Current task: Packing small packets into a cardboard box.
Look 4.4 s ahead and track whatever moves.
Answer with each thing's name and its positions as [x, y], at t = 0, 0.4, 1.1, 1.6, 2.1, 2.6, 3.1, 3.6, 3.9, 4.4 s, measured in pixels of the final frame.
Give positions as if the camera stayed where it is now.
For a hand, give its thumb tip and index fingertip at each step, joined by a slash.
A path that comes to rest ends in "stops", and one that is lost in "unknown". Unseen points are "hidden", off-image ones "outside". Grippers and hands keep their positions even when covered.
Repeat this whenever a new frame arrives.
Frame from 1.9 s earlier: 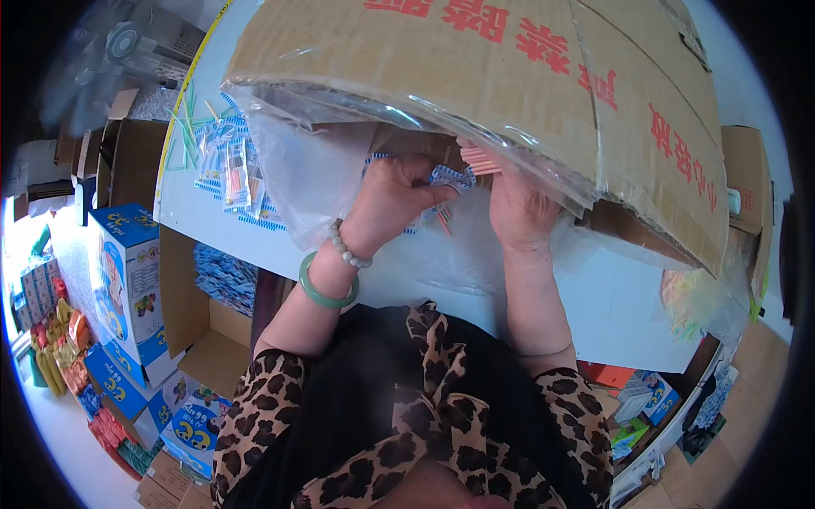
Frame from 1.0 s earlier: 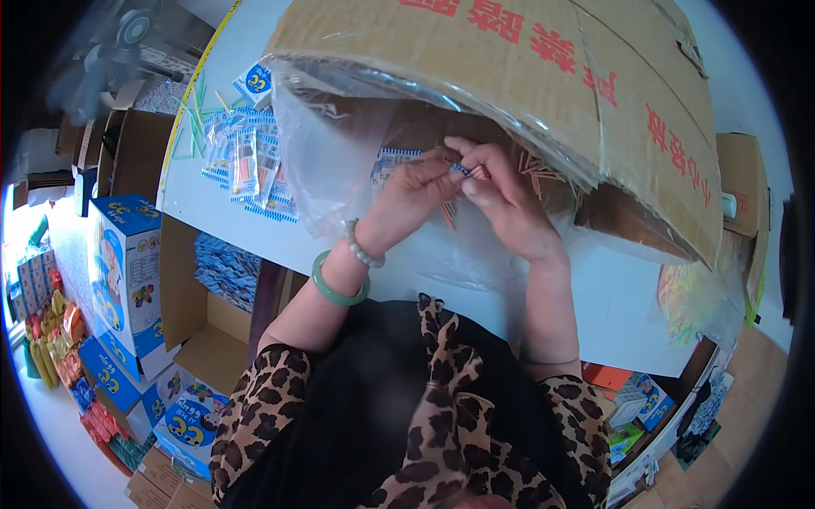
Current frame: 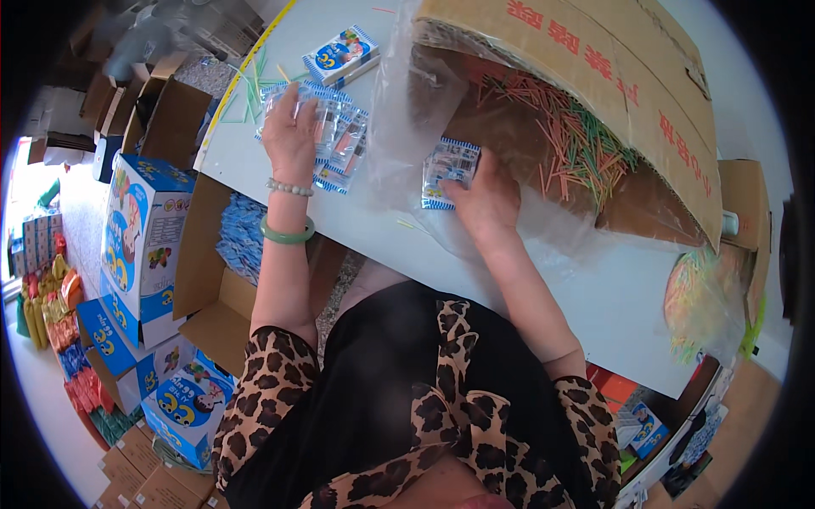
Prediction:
blue-edged clear packet: [451, 172] [467, 176] [525, 242] [519, 240] [518, 242] [522, 187] [540, 178] [508, 159] stops
left hand: [306, 106]/[305, 97] [442, 223]/[439, 209] [516, 232]/[517, 229] [507, 244]/[503, 241] [508, 247]/[504, 242] [515, 203]/[521, 192] [541, 168]/[546, 158] [498, 150]/[507, 140] [513, 154]/[519, 142] [500, 141]/[491, 152]
right hand: [452, 182]/[486, 153] [485, 175]/[486, 178] [553, 183]/[582, 149] [570, 177]/[584, 152] [581, 149]/[592, 132] [554, 149]/[561, 134] [545, 155]/[520, 142] [522, 161]/[524, 153] [534, 159]/[537, 150] [536, 171]/[541, 158]

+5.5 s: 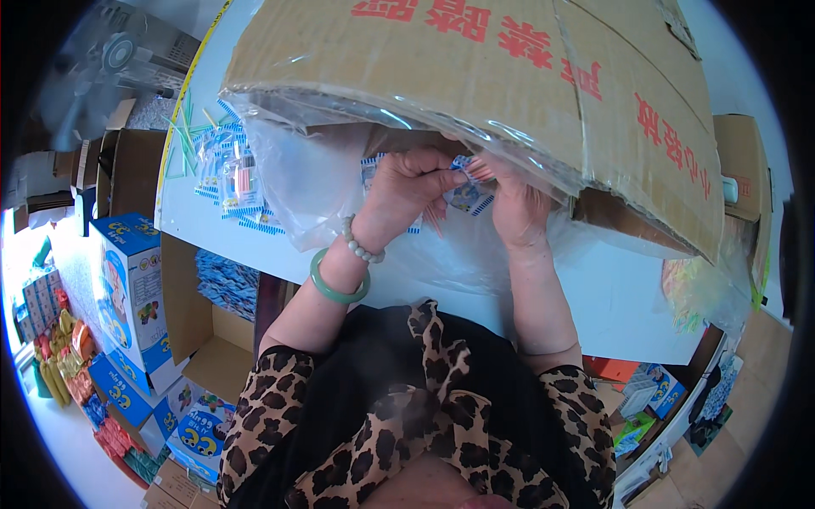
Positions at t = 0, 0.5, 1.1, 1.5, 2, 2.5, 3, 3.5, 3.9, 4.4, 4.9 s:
blue-edged clear packet: [467, 186] [474, 185] [471, 182] [472, 173] [472, 178] [446, 210] [414, 234] [352, 251] [226, 165] [241, 190] [241, 190]
blue-edged clear packet: [389, 192] [389, 192] [389, 192] [389, 192] [389, 192] [389, 192] [389, 192] [389, 192] [394, 192] [420, 190] [406, 199]
bunch of candy straws: [485, 169] [485, 168] [484, 166] [492, 160] [501, 152] [482, 203] hidden hidden hidden hidden hidden
left hand: [459, 176]/[460, 174] [460, 167]/[463, 173] [464, 172]/[465, 163] [466, 165]/[471, 154] [459, 156]/[467, 143] [417, 198]/[428, 186] [407, 260]/[414, 215] [335, 255]/[339, 257] [230, 162]/[220, 146] [391, 221]/[382, 197] [412, 179]/[403, 166]
right hand: [486, 163]/[471, 149] [509, 169]/[501, 162] [497, 160]/[485, 154] [492, 159]/[492, 144] [491, 175]/[493, 145] [468, 222]/[467, 205] [436, 245]/[430, 235] [382, 274]/[388, 266] [416, 194]/[434, 169] [441, 184]/[452, 168] [440, 180]/[440, 164]

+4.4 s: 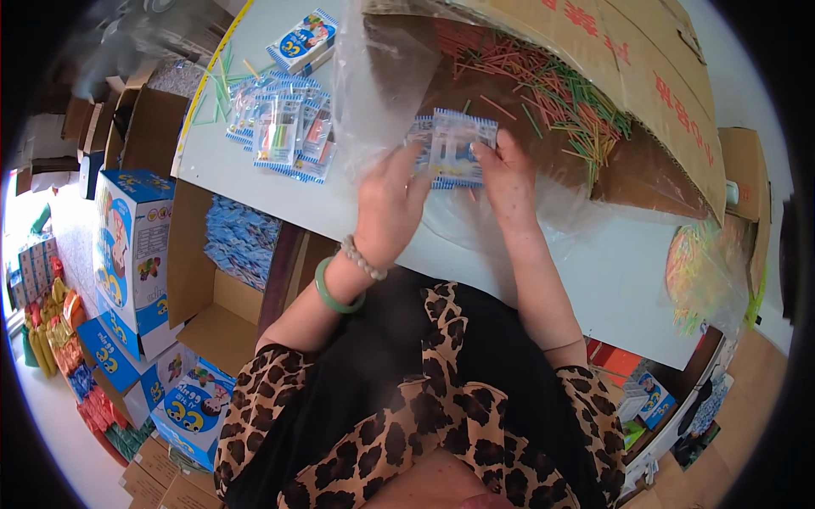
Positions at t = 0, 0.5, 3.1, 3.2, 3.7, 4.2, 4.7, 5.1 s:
blue-edged clear packet: [461, 149] [452, 151] [504, 165] [503, 164] [493, 145] [484, 147] [478, 136] [476, 132]
left hand: [428, 177]/[423, 152] [452, 140]/[442, 130] [490, 157]/[492, 151] [489, 157]/[492, 151] [487, 136]/[494, 137] [483, 139]/[482, 117] [471, 116]/[480, 106] [465, 126]/[475, 122]
right hand: [473, 154]/[482, 142] [477, 145]/[477, 132] [529, 102]/[549, 77] [531, 103]/[550, 79] [533, 133]/[533, 120] [515, 139]/[514, 126] [520, 136]/[515, 128] [534, 140]/[530, 127]

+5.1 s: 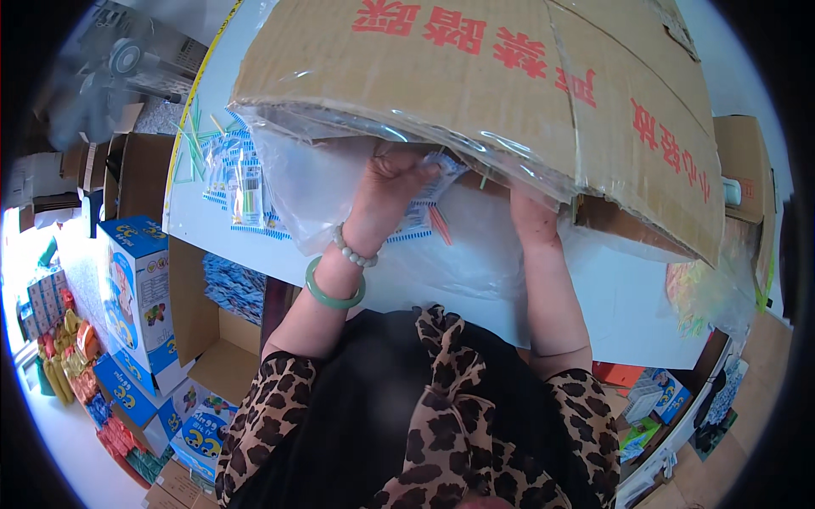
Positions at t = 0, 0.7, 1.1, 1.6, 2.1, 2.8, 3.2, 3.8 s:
blue-edged clear packet: [437, 177] [446, 179] [451, 174] [442, 200] [406, 224] [274, 182] [248, 196] [248, 196]
blue-edged clear packet: [390, 185] [390, 185] [390, 185] [390, 185] [390, 185] [407, 189] [449, 196] [446, 206]
bunch of candy straws: hidden hidden [467, 160] [461, 199] hidden hidden hidden hidden
left hand: [427, 170]/[437, 164] [436, 178]/[436, 181] [445, 182]/[449, 177] [433, 190]/[451, 182] [398, 250]/[401, 208] [240, 175]/[227, 165] [412, 244]/[405, 230] [441, 203]/[435, 206]
right hand: [510, 166]/[505, 152] [473, 163]/[464, 156] [469, 166]/[455, 157] [466, 213]/[459, 177] [434, 242]/[427, 235] [418, 197]/[440, 179] [465, 195]/[467, 190] [449, 77]/[450, 61]

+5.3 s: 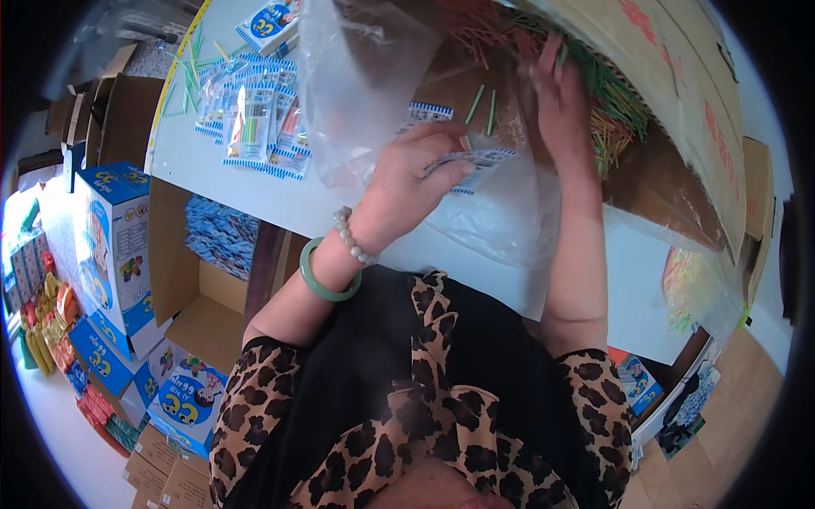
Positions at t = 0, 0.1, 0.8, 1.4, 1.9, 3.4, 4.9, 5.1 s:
blue-edged clear packet: [472, 168] [516, 170] [507, 130] [509, 132] [518, 131] [493, 181] [254, 129] [254, 129]
blue-edged clear packet: [427, 120] [427, 120] [427, 120] [427, 120] [427, 120] [427, 120] [424, 146] [433, 138]
left hand: [472, 173]/[468, 161] [507, 166]/[503, 149] [495, 110]/[505, 103] [496, 125]/[480, 135] [502, 142]/[496, 144] [469, 171]/[485, 143] [409, 151]/[396, 152] [417, 148]/[411, 148]
right hand: [531, 65]/[538, 43] [517, 103]/[521, 86] [519, 117]/[523, 105] [541, 132]/[540, 119] [527, 118]/[517, 111] [497, 176]/[491, 158] [442, 152]/[455, 141] [440, 146]/[447, 133]

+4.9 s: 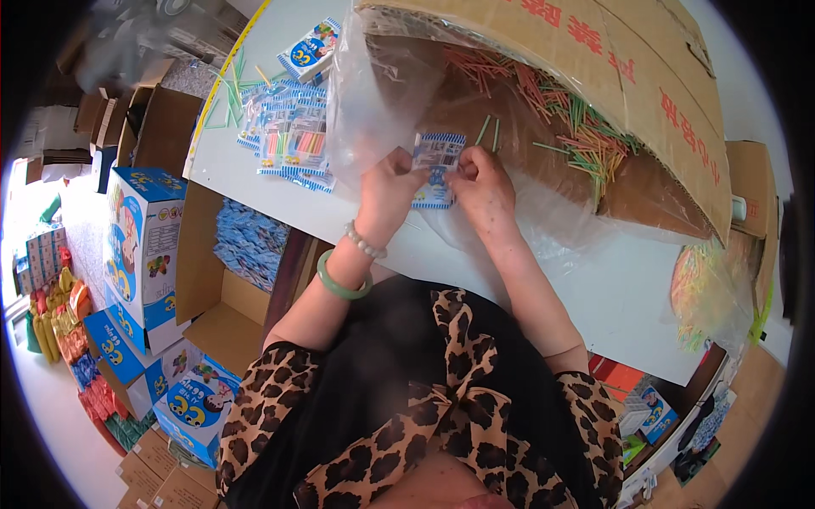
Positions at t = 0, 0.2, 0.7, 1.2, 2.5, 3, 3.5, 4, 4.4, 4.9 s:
blue-edged clear packet: [437, 168] [444, 159] [471, 125] [493, 169] [551, 149] [504, 145] [499, 151] [503, 149] [516, 166] [520, 168]
stack of empty blue-edged packets: [434, 174] [434, 174] [435, 129] stops
left hand: [423, 172]/[412, 174] [430, 168]/[425, 168] [423, 128]/[418, 112] [492, 150]/[496, 157] [527, 154]/[548, 132] [501, 128]/[508, 118] [502, 130]/[485, 144] [503, 144]/[494, 145] [514, 161]/[514, 154] [519, 169]/[512, 170]
right hand: [453, 175]/[464, 165] [451, 168]/[457, 157] [490, 132]/[493, 129] [507, 171]/[514, 171] [513, 145]/[521, 128] [528, 148]/[530, 132] [516, 150]/[516, 132] [564, 139]/[579, 120] [531, 144]/[532, 132] [545, 139]/[534, 138]

